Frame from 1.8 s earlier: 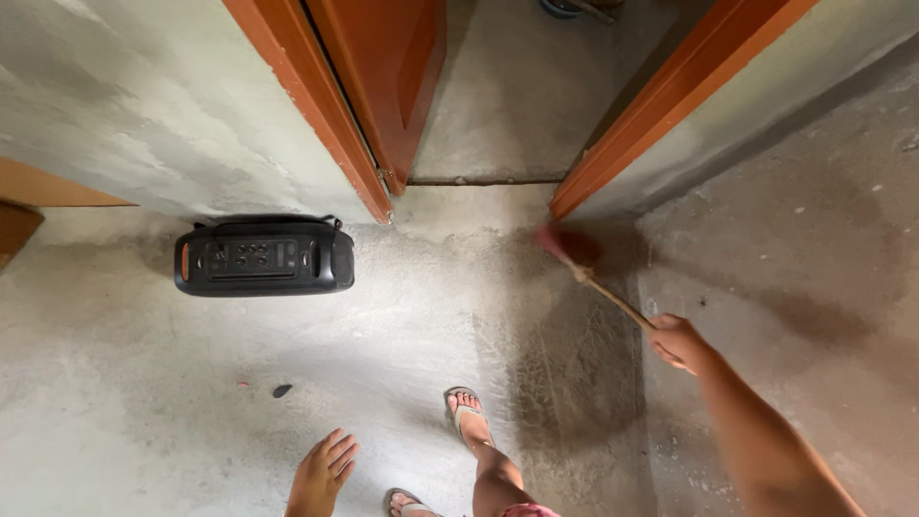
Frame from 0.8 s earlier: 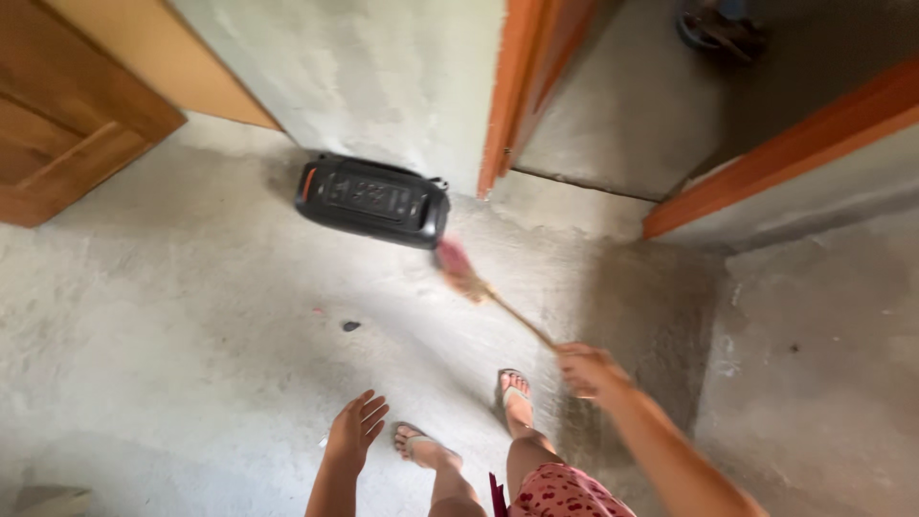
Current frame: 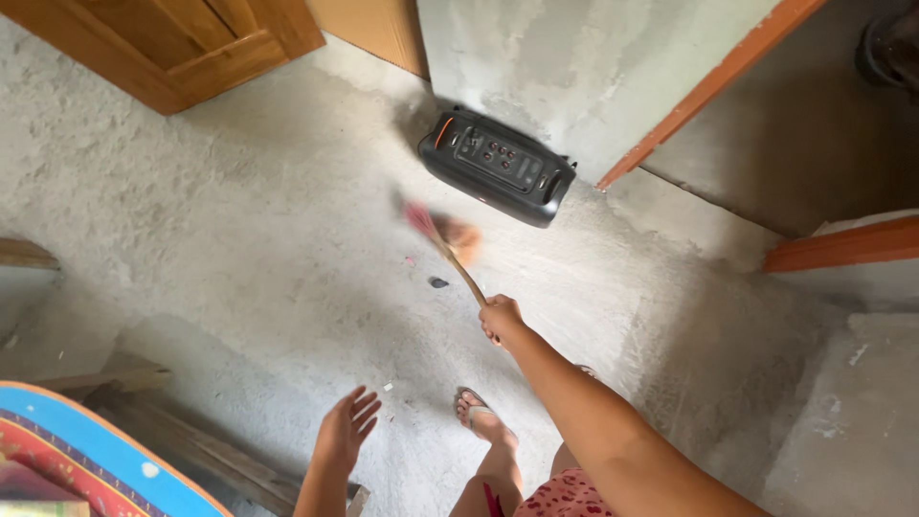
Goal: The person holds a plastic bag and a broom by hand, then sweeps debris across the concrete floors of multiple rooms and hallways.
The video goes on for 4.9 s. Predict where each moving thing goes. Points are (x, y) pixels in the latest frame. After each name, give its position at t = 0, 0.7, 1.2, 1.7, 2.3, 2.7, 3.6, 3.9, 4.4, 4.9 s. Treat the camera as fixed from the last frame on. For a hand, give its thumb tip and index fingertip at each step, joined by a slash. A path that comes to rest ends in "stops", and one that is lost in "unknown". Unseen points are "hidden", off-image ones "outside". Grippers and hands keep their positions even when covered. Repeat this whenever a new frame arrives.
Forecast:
broom with wooden handle and pink bristles: (448, 253) (532, 319) (371, 264) (422, 301) (308, 278) (446, 405) (328, 322) (458, 478) (331, 350) outside
left hand: (347, 398)/(364, 387) (347, 343)/(363, 335) (309, 374)/(326, 364) (298, 373)/(316, 359) (296, 386)/(307, 371) (346, 421)/(350, 405) (381, 481)/(380, 461) outside/(342, 507) outside outside
right hand: (484, 315)/(484, 307) (540, 358)/(538, 351) (427, 324)/(430, 320) (434, 330)/(434, 328) (410, 308)/(417, 313) (507, 356)/(514, 355) (408, 282)/(396, 281) (498, 409)/(495, 411) (382, 314)/(380, 313) (476, 466)/(471, 471)

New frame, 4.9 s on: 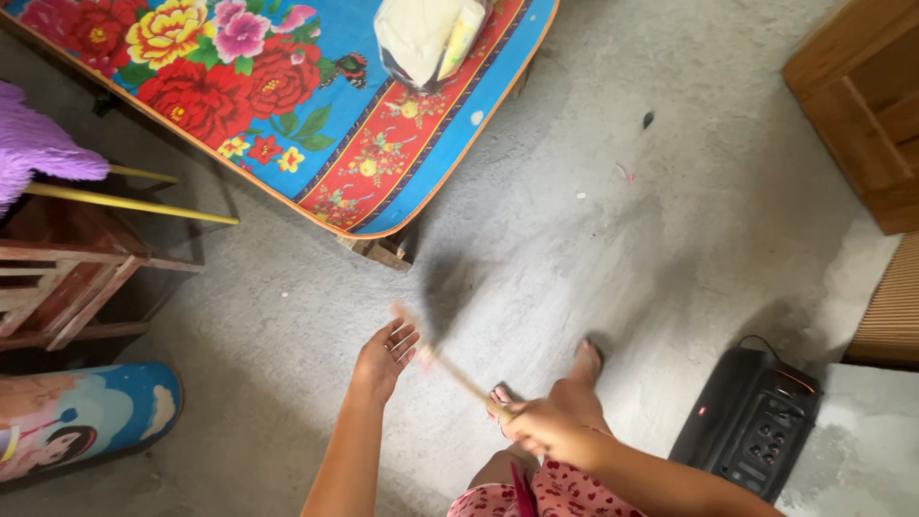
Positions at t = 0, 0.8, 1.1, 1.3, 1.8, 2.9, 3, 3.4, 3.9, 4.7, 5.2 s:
broom with wooden handle and pink bristles: (442, 362) (556, 193) (477, 260) (532, 184) (632, 96) (659, 96) (617, 122) (679, 86) (712, 102) (702, 99) (794, 110)
left hand: (388, 328)/(402, 319) (412, 254)/(423, 250) (427, 233)/(436, 231) (427, 224)/(435, 225) (456, 189)/(464, 193) (497, 136)/(504, 144) (502, 132)/(508, 139) (500, 114)/(507, 123) (562, 58)/(567, 71) outside outside
right hand: (509, 435)/(497, 423) (609, 270)/(603, 263) (544, 295)/(539, 295) (576, 215)/(573, 213) (670, 163)/(668, 159) (725, 158)/(714, 158) (703, 182)/(688, 179) (707, 131)/(705, 135) (727, 214)/(736, 215) (684, 89)/(695, 90) (730, 147)/(727, 150)

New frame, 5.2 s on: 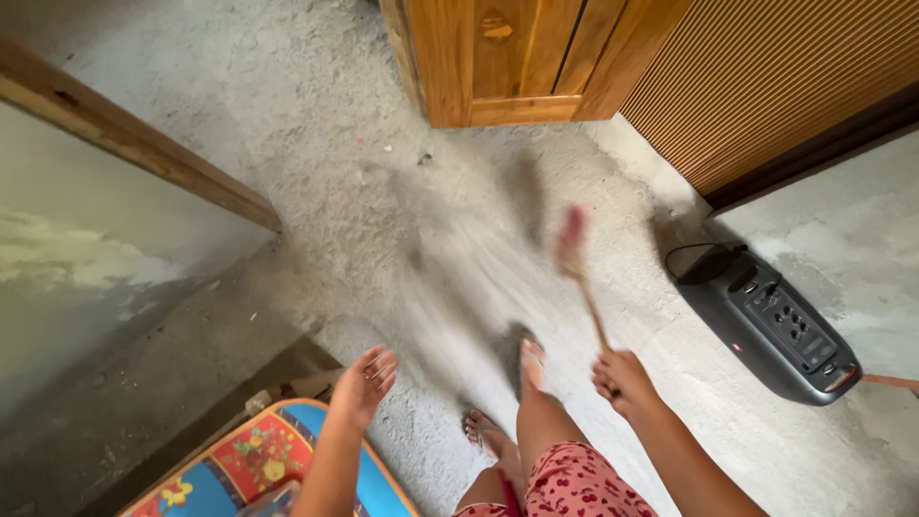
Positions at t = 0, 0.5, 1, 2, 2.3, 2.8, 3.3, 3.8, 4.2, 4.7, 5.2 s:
broom with wooden handle and pink bristles: (579, 276) (524, 229) (672, 190) (586, 141) (387, 112) (505, 171) (320, 107) (431, 95) (339, 59) (397, 208) (324, 71)
left hand: (367, 356)/(379, 349) (367, 285)/(381, 282) (401, 227)/(413, 227) (330, 192)/(346, 193) (272, 172)/(290, 177) (265, 155)/(283, 159) (234, 183)/(253, 184) (260, 170)/(274, 170) (288, 189)/(296, 185) (291, 217)/(299, 216) (307, 234)/(314, 232)
right hand: (598, 353)/(605, 363) (527, 261)/(534, 262) (642, 234)/(648, 233) (562, 162)/(565, 157) (414, 157)/(416, 156) (501, 197)/(502, 193) (367, 131)/(377, 128) (426, 95)/(426, 96) (387, 86)/(391, 84) (430, 156)/(431, 151) (402, 65)/(397, 64)

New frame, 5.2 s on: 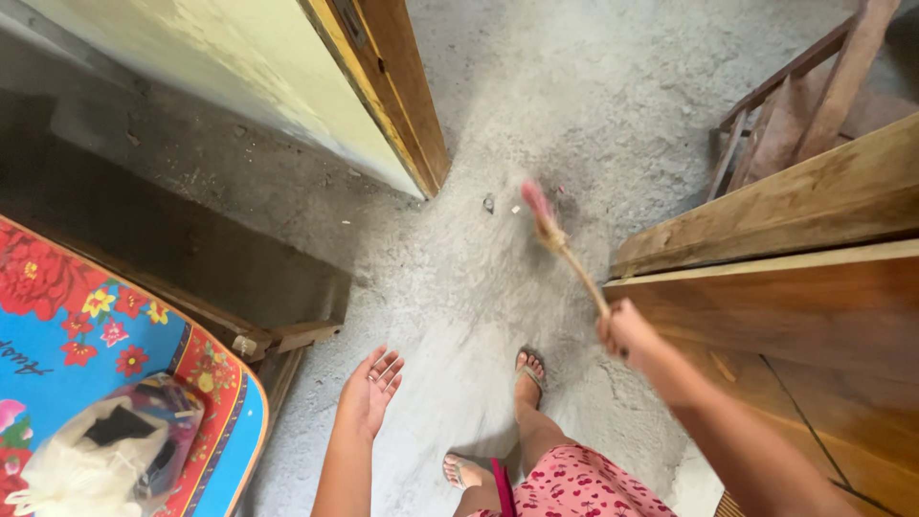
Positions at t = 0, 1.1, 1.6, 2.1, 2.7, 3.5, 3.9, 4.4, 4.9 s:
broom with wooden handle and pink bristles: (557, 244) (533, 256) (622, 181) (455, 328) (520, 213) (444, 263) (349, 267) (230, 200) (137, 148)
left hand: (373, 355)/(384, 347) (384, 340)/(396, 332) (381, 340)/(393, 332) (373, 342)/(385, 333) (357, 368)/(369, 359) (305, 361)/(317, 354) (244, 295)/(257, 286) (143, 273)/(158, 260) (73, 271)/(88, 255)
right hand: (604, 325)/(603, 317) (605, 324)/(605, 318) (627, 252)/(636, 246) (519, 353)/(512, 356) (546, 294)/(549, 297) (500, 297)/(513, 298) (412, 281)/(420, 279) (296, 219)/(303, 216) (191, 143)/(196, 139)

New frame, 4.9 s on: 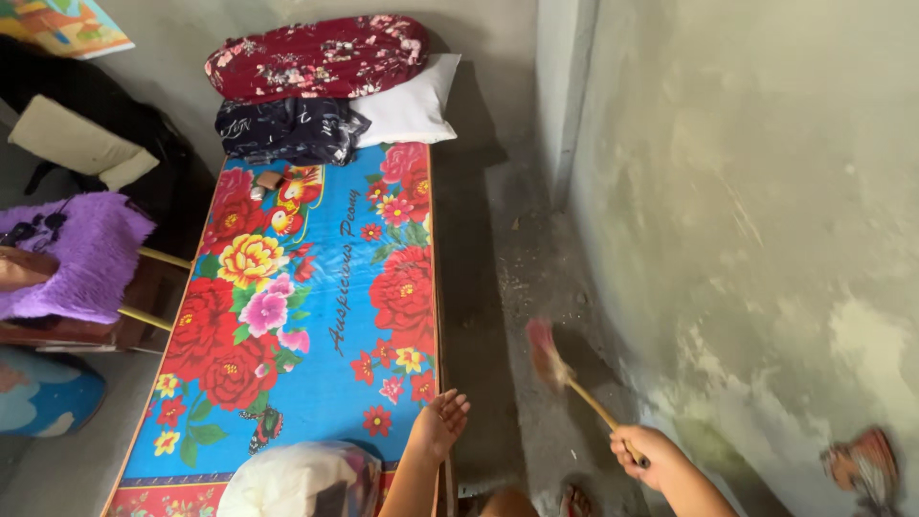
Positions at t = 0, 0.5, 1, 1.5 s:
broom with wooden handle and pink bristles: (572, 382) (538, 305) (520, 215) (509, 129)
left hand: (441, 395)/(456, 388) (411, 335)/(424, 332) (405, 287)/(418, 283) (398, 255)/(406, 252)
right hand: (612, 433)/(619, 438) (586, 348)/(593, 351) (574, 259)/(579, 258) (545, 147)/(546, 149)

